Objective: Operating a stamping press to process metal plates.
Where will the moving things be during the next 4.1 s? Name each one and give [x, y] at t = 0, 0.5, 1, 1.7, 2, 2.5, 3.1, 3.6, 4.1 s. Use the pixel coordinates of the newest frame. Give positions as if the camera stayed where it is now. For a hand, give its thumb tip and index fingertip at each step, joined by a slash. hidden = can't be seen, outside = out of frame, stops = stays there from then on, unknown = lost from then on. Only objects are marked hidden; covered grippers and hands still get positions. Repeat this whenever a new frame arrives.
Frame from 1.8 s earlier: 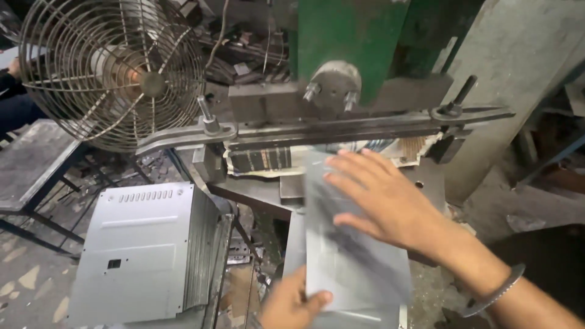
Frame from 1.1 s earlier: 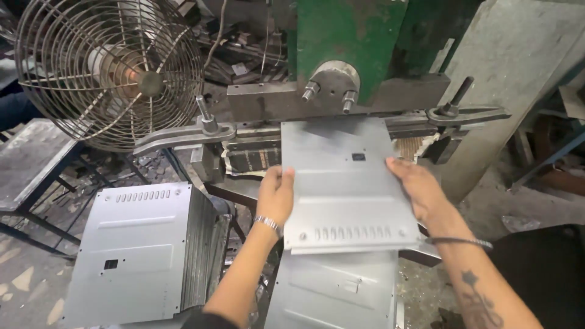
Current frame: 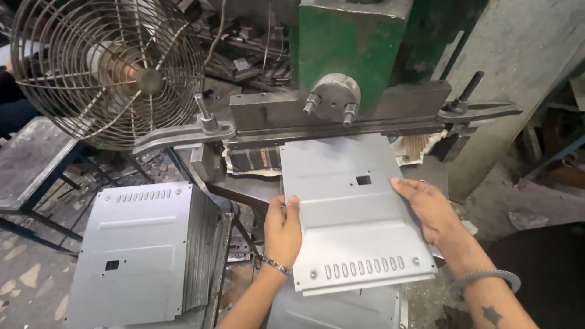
grey vented metal plate: [354, 210] [355, 183] [355, 183] [353, 187] [346, 249] [341, 280] [335, 282] [335, 284] [334, 276]
left hand: [293, 198]/[294, 205] [294, 167]/[294, 174] [293, 166]/[294, 174] [292, 174]/[290, 173] [290, 241]/[270, 216] [295, 264]/[281, 251] [293, 266]/[283, 251] [294, 259]/[291, 251] [304, 248]/[302, 246]
right hand: [395, 182]/[387, 188] [390, 153]/[383, 161] [390, 152]/[383, 160] [392, 162]/[385, 164] [401, 241]/[425, 223] [387, 280]/[404, 276] [387, 284]/[395, 281] [389, 280]/[387, 277] [385, 281]/[382, 284]

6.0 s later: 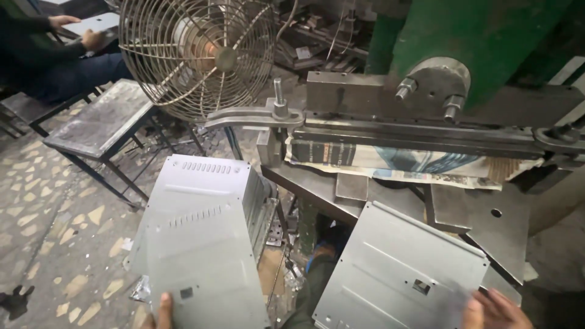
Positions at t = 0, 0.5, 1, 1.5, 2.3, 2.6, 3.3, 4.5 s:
grey vented metal plate: [400, 281] outside stops
grey vented metal plate: [206, 274] [374, 229] [453, 200] [463, 202] outside [493, 285] [476, 196] [493, 240]
left hand: [167, 294]/[154, 296] [303, 223]/[313, 221] [377, 187]/[380, 190] [375, 187]/[380, 192] [347, 259]/[346, 241] [339, 188]/[302, 143] [359, 158]/[361, 166] [339, 228]/[328, 204]
right hand: [473, 314]/[481, 308] [414, 222]/[426, 239] [470, 184]/[467, 193] [468, 183]/[468, 193] [420, 225]/[427, 167] [422, 236]/[430, 225] [469, 183]/[460, 186] [468, 294]/[500, 282]

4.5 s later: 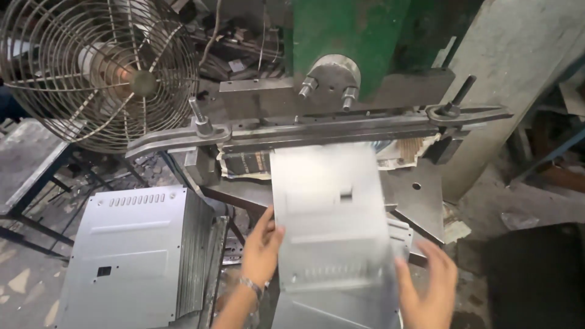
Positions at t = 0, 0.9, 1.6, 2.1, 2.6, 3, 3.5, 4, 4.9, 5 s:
grey vented metal plate: [331, 218] [334, 272] [325, 293] [325, 293] [325, 293] [325, 293] [325, 293] hidden hidden hidden
grey vented metal plate: [125, 258] [125, 258] [211, 234] [308, 208] [338, 183] [341, 185] [335, 226] [336, 236] [352, 183] [353, 182]
left hand: [282, 228]/[270, 208] [291, 243]/[276, 237] unknown
right hand: [399, 262]/[421, 245] [386, 293]/[408, 288] [425, 279]/[440, 279] [361, 197]/[353, 204] [389, 176]/[386, 181] [390, 176]/[388, 182] [341, 210]/[340, 162] [378, 208]/[371, 211] [386, 168]/[382, 175] [387, 168]/[382, 175]

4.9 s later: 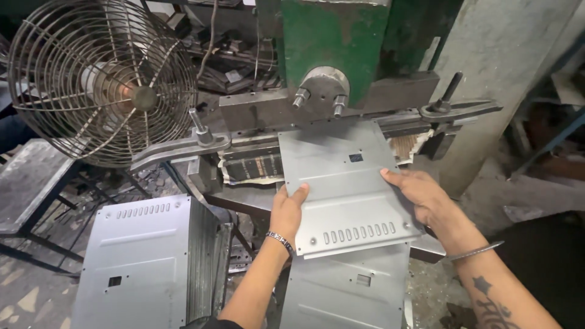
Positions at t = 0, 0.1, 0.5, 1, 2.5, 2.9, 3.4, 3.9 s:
grey vented metal plate: [346, 186] [347, 186] [350, 189] [342, 270] [336, 288] stops
grey vented metal plate: [135, 267] [135, 267] [135, 267] [135, 267] [185, 295] [330, 188] [341, 184] [342, 184]
left hand: [304, 185]/[308, 181] [305, 184]/[308, 180] [304, 190]/[302, 183] [296, 275]/[272, 248] outside [288, 198]/[296, 193] [300, 190]/[304, 189] [301, 189]/[306, 189]
right hand: [384, 172]/[381, 179] [384, 172]/[381, 179] [388, 172]/[381, 176] [385, 292]/[425, 276] [348, 270]/[344, 262] [385, 182]/[380, 189] [390, 173]/[387, 181] [392, 174]/[388, 182]

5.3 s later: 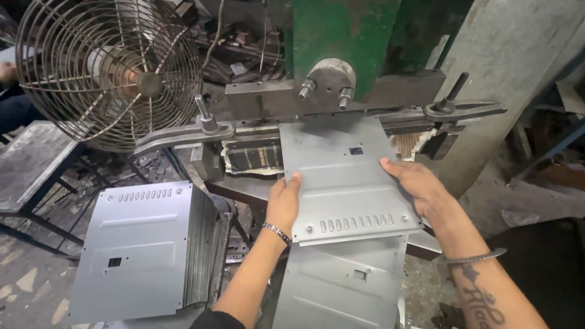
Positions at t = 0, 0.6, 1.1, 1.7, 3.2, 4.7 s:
grey vented metal plate: [347, 178] [348, 179] [345, 180] [337, 284] [334, 293] [334, 293]
grey vented metal plate: [134, 249] [134, 249] [134, 249] [134, 249] [190, 278] [342, 186]
left hand: [296, 174]/[306, 176] [297, 174]/[307, 175] [295, 186]/[297, 179] [291, 281]/[268, 254] outside [311, 211]/[310, 199]
right hand: [383, 161]/[376, 168] [384, 162]/[377, 169] [381, 167]/[378, 170] [369, 295]/[413, 280] [344, 278]/[346, 260] [393, 185]/[414, 173]

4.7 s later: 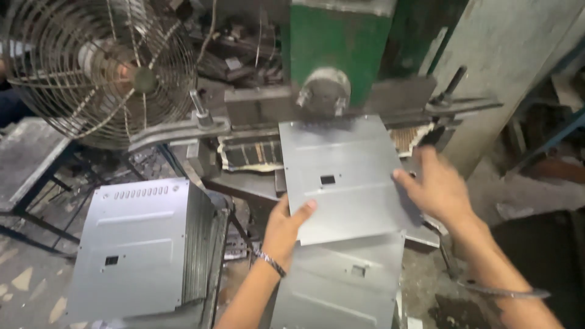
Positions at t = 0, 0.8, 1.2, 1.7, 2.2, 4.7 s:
left hand: [313, 203]/[312, 192] [285, 185]/[304, 192] [297, 173]/[304, 172] [296, 174]/[299, 175] [299, 186]/[296, 175] [46, 265]/[47, 279]
right hand: [395, 178]/[416, 166] [384, 172]/[380, 176] [382, 162]/[389, 167] [381, 161]/[389, 165] [386, 173]/[381, 173] unknown

